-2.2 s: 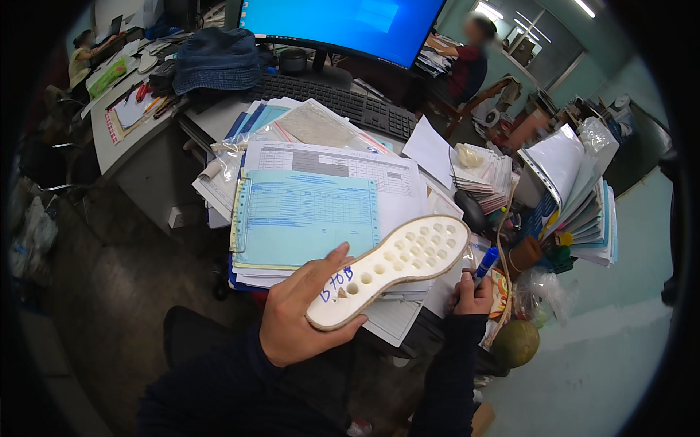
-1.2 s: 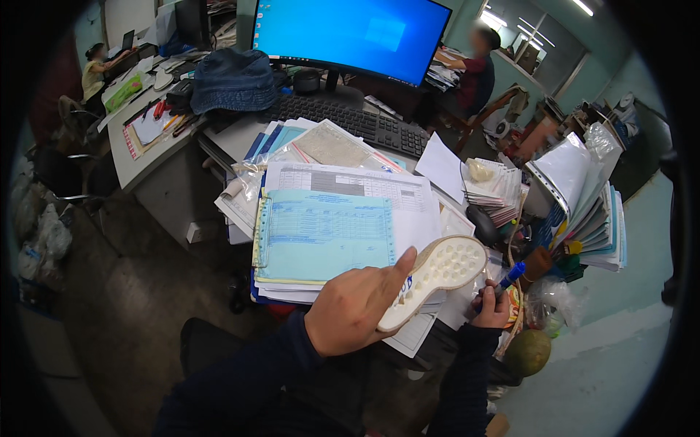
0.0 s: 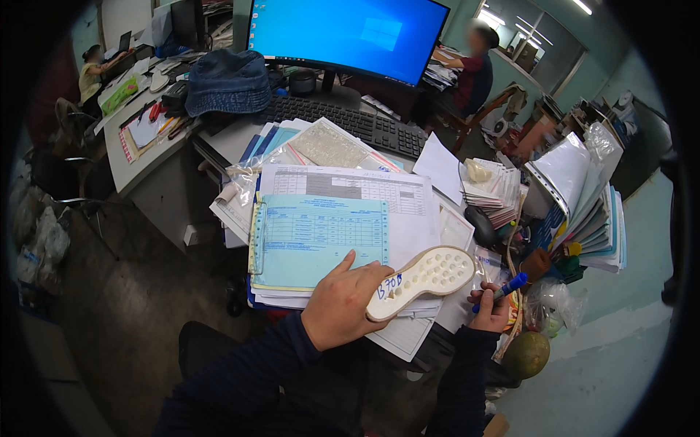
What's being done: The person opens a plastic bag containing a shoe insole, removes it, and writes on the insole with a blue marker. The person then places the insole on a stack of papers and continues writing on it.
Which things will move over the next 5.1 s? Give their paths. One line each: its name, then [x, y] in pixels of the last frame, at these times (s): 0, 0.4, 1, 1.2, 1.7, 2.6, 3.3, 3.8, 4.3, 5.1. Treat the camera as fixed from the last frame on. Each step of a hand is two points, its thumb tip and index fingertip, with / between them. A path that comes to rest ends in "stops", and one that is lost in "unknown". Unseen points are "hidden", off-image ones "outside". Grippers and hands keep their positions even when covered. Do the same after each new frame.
blue marker: [502, 292] [501, 292] [515, 307] [503, 309] [436, 327] stops
right hand: [490, 289]/[489, 284] [488, 291]/[489, 287] [524, 310]/[505, 293] [502, 323]/[480, 301] [406, 327]/[411, 309] [398, 325]/[405, 311] [404, 324]/[408, 309] stops

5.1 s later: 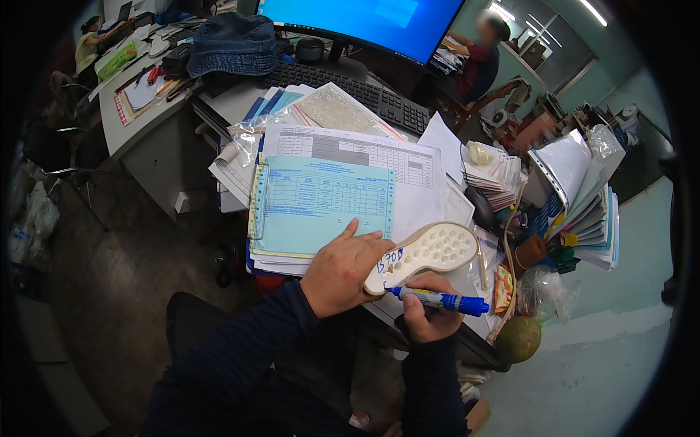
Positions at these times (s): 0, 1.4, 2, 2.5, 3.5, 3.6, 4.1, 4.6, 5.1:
blue marker: [439, 299] [444, 294] [448, 291] [449, 291] [454, 289] [453, 289] [452, 289] [455, 286] [457, 285]
right hand: [407, 297]/[414, 282] [413, 291]/[421, 278] [416, 289]/[422, 276] [419, 287]/[426, 274] [423, 284]/[429, 273] [423, 283]/[430, 272] [422, 283]/[429, 272] [425, 281]/[431, 271] [429, 279]/[434, 270]

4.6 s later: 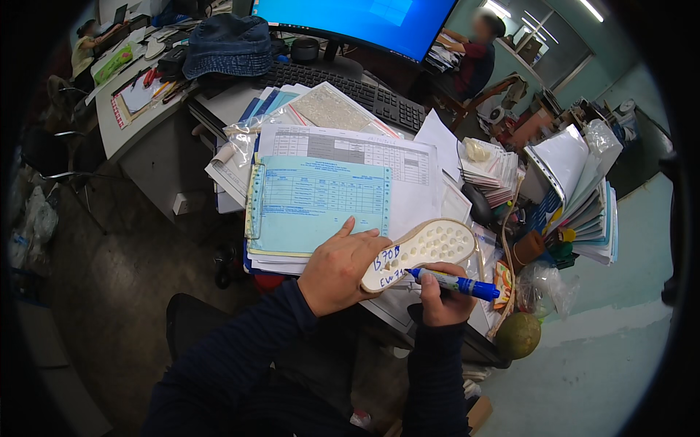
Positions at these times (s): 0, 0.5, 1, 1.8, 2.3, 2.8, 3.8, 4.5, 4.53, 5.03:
right hand: [422, 278]/[429, 268] [426, 276]/[432, 267] [425, 274]/[431, 266] [436, 273]/[438, 264] [437, 275]/[440, 265] [441, 275]/[443, 265] [439, 273]/[447, 260] [432, 273]/[435, 266] stops

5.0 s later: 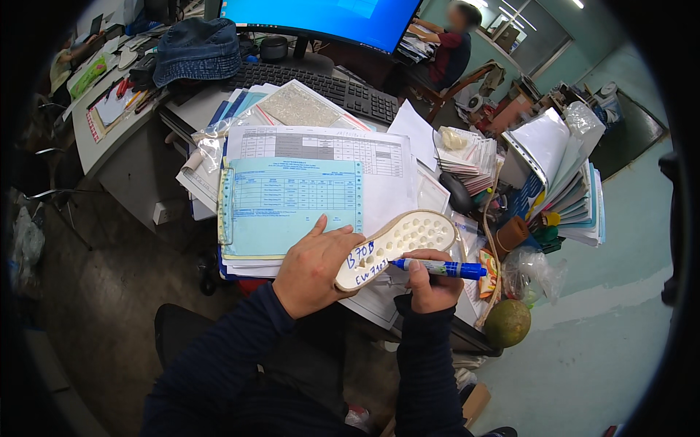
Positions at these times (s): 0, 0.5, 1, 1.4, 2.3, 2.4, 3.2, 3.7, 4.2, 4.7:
white shoe sole with woven jute edge: [395, 246] [395, 244] [394, 245] [394, 245] [399, 239] [399, 235] [248, 115] [232, 118] [324, 173] [342, 186]
blue marker: [437, 268] [439, 266] [436, 272] [432, 275] [485, 278] [485, 280] [484, 273] [478, 270] [479, 273] [482, 275]
right hand: [411, 262]/[414, 258] [412, 261]/[415, 255] [410, 267]/[413, 260] [406, 271]/[408, 261] [491, 276]/[474, 272] [496, 279]/[478, 273] [486, 268]/[469, 268] [482, 269]/[477, 261] [490, 271]/[478, 262] [499, 277]/[475, 262]

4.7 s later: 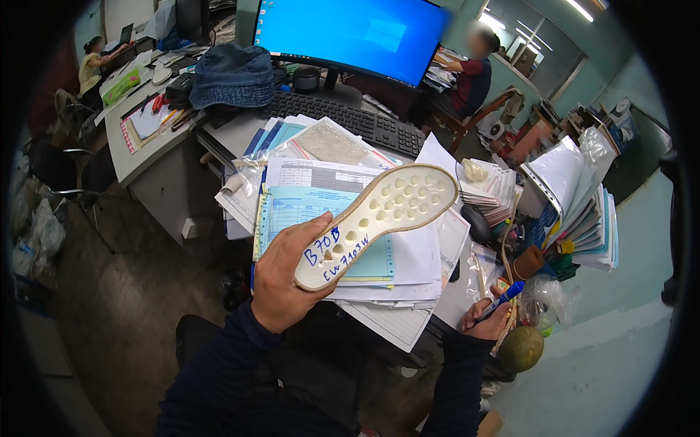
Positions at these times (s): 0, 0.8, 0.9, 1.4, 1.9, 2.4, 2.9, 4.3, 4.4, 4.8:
white shoe sole with woven jute edge: [373, 219] [411, 324] [414, 330] [403, 273] [401, 269] [400, 268] [400, 268] [412, 323] [412, 321] [397, 279]
blue marker: [498, 303] [502, 295] [502, 296] [498, 299] [498, 297] [498, 295] [496, 295] [503, 285] stops
left hand: [336, 270]/[324, 223] [371, 345]/[381, 307] [376, 351]/[387, 315] [363, 317]/[360, 266] [360, 312]/[359, 261] [360, 310]/[358, 261] [361, 313]/[355, 261] [375, 354]/[378, 307] [375, 351]/[378, 305] [361, 320]/[356, 271]
right hand: [514, 304]/[492, 290] [509, 303]/[489, 294] [509, 302]/[489, 294] [511, 301]/[489, 293] [510, 299]/[488, 295] [508, 297]/[487, 296] [504, 296]/[485, 298] [496, 297]/[481, 293] [491, 295]/[482, 289] [489, 296]/[491, 288]

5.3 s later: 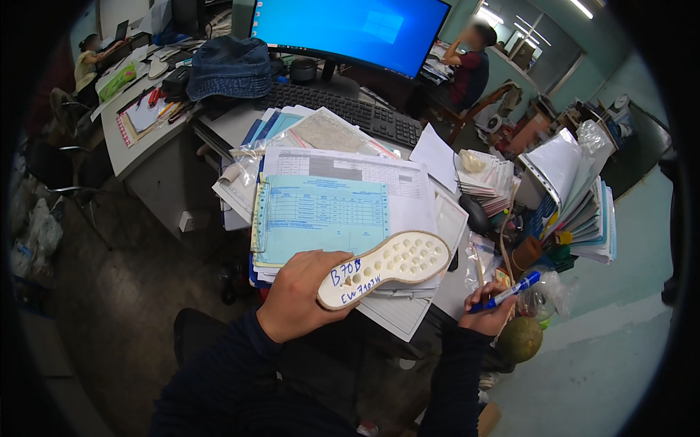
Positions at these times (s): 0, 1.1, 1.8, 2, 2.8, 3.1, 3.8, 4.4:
blue marker: [505, 294] [425, 256] [422, 260] [421, 260] [422, 261] [424, 259] [431, 256] [430, 256]
right hand: [517, 295]/[501, 280] [409, 253]/[406, 244] [404, 262]/[402, 251] [403, 262]/[401, 251] [403, 261]/[402, 252] [404, 257]/[403, 249] [411, 252]/[411, 246] [411, 254]/[410, 247]

